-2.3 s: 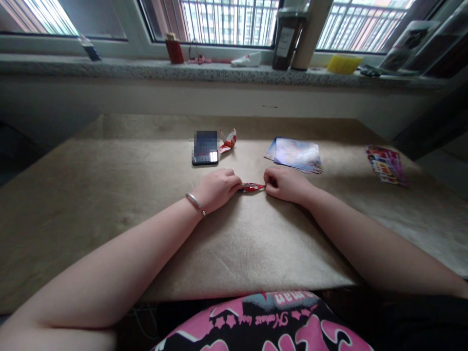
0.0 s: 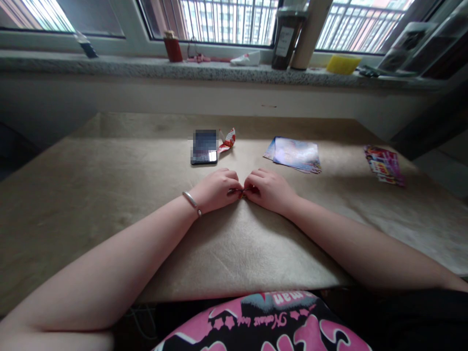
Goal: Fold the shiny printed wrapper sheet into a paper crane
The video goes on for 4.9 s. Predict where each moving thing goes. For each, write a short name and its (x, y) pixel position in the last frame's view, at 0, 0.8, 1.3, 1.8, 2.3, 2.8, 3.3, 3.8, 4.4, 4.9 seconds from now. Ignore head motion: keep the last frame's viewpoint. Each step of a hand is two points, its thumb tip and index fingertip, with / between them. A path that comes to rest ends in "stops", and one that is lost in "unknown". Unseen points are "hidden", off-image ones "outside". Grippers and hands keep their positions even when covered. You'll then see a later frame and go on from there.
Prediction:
left hand: (239, 192)/(241, 195) (243, 194)/(239, 198) (243, 196)/(247, 194) (242, 200)/(246, 191) (244, 198)/(247, 185) (244, 198)/(249, 188) (244, 200)/(242, 189) stops
right hand: (246, 191)/(247, 191) (247, 196)/(249, 197) (252, 188)/(252, 189) (251, 191)/(252, 191) (252, 186)/(249, 186) (250, 180)/(244, 175) (250, 184)/(247, 182) (252, 191)/(249, 192) stops

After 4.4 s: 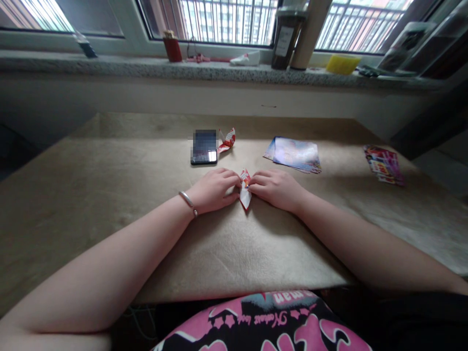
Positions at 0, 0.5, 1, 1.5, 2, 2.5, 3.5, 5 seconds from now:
left hand: (239, 194)/(241, 190) (241, 198)/(242, 190) (242, 188)/(239, 188) (241, 187)/(238, 186) (240, 187)/(239, 187) (239, 188)/(239, 188) (240, 182)/(237, 184) (239, 189)/(243, 189)
right hand: (252, 193)/(248, 192) (254, 190)/(250, 192) (255, 190)/(250, 190) (251, 188)/(252, 187) (251, 187)/(250, 186) (251, 187)/(251, 187) (250, 183)/(253, 186) (248, 183)/(251, 184)

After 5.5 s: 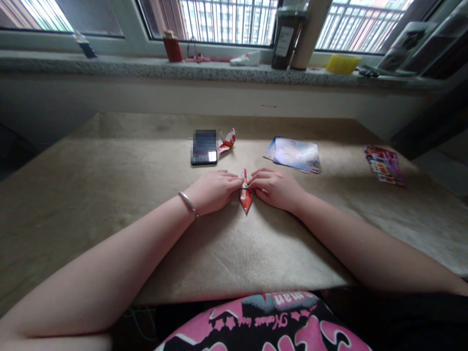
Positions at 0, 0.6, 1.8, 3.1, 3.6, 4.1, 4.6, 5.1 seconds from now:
left hand: (235, 191)/(245, 189) (226, 191)/(244, 191) (242, 191)/(238, 190) (242, 193)/(241, 187) (244, 194)/(243, 191) (242, 194)/(245, 193) (245, 202)/(246, 200) (234, 186)/(240, 191)
right hand: (255, 188)/(247, 190) (261, 190)/(249, 193) (250, 196)/(249, 193) (247, 195)/(248, 186) (250, 193)/(249, 190) (253, 191)/(252, 193) (253, 202)/(252, 200) (255, 193)/(248, 197)

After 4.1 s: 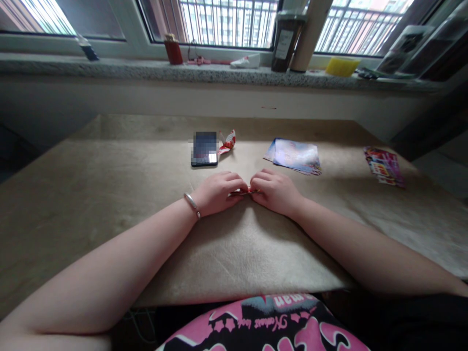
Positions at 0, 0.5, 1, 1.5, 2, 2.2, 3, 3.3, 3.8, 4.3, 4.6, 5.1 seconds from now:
shiny red and white printed wrapper sheet: (247, 192) (249, 199) (249, 198) (247, 197) (247, 196) (248, 196) (247, 196) (248, 191) (248, 187) (248, 185) stops
left hand: (243, 195)/(246, 194) (246, 203)/(246, 201) (235, 188)/(241, 192) (239, 193)/(246, 196) (238, 193)/(244, 194) (239, 193)/(243, 194) (241, 194)/(242, 194) (241, 196)/(241, 195) (243, 195)/(244, 192) (243, 192)/(241, 190) (242, 190)/(241, 188) (242, 188)/(240, 189)
right hand: (253, 193)/(253, 194) (254, 204)/(253, 201) (255, 194)/(249, 198) (254, 193)/(247, 195) (253, 196)/(250, 195) (253, 195)/(251, 196) (253, 200)/(250, 200) (253, 195)/(253, 198) (252, 198)/(251, 196) (251, 194)/(251, 192) (252, 191)/(250, 189) (252, 189)/(251, 190)

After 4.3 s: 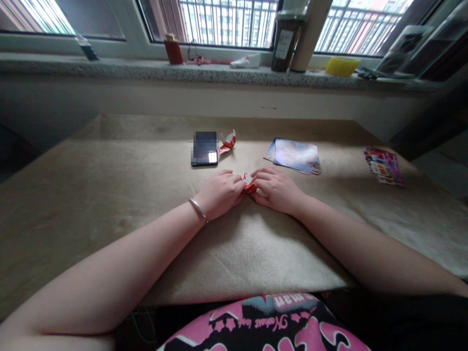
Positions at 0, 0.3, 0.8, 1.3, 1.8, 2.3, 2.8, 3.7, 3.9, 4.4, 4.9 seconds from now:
left hand: (244, 192)/(241, 190) (242, 190)/(242, 189) (243, 188)/(241, 190) (241, 189)/(239, 188) (243, 188)/(243, 187) (245, 189)/(244, 189) (242, 188)/(244, 188) (243, 189)/(245, 189) (238, 195)/(247, 188) (238, 196)/(251, 193) (235, 195)/(248, 194)
right hand: (252, 194)/(252, 192) (253, 191)/(251, 189) (253, 189)/(251, 190) (251, 185)/(251, 189) (249, 187)/(251, 186) (250, 187)/(253, 184) (250, 187)/(247, 184) (249, 187)/(245, 184) (250, 188)/(249, 184) (253, 192)/(249, 194) (253, 193)/(250, 195)

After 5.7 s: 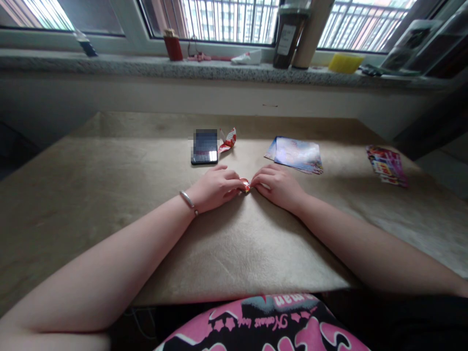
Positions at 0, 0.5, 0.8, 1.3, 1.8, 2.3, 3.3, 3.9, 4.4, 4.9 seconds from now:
left hand: (239, 190)/(247, 190) (242, 190)/(245, 189) (244, 190)/(246, 190) (245, 187)/(239, 189) (241, 184)/(240, 185) (242, 186)/(241, 185) (239, 186)/(234, 189) (233, 186)/(230, 188) (245, 195)/(248, 190) (244, 188)/(244, 188)
right hand: (256, 185)/(250, 188) (251, 195)/(250, 193) (251, 192)/(251, 194) (251, 186)/(252, 189) (251, 187)/(250, 183) (250, 188)/(251, 187) (252, 188)/(254, 190) (252, 188)/(253, 189) (252, 185)/(252, 187) (255, 184)/(250, 186)

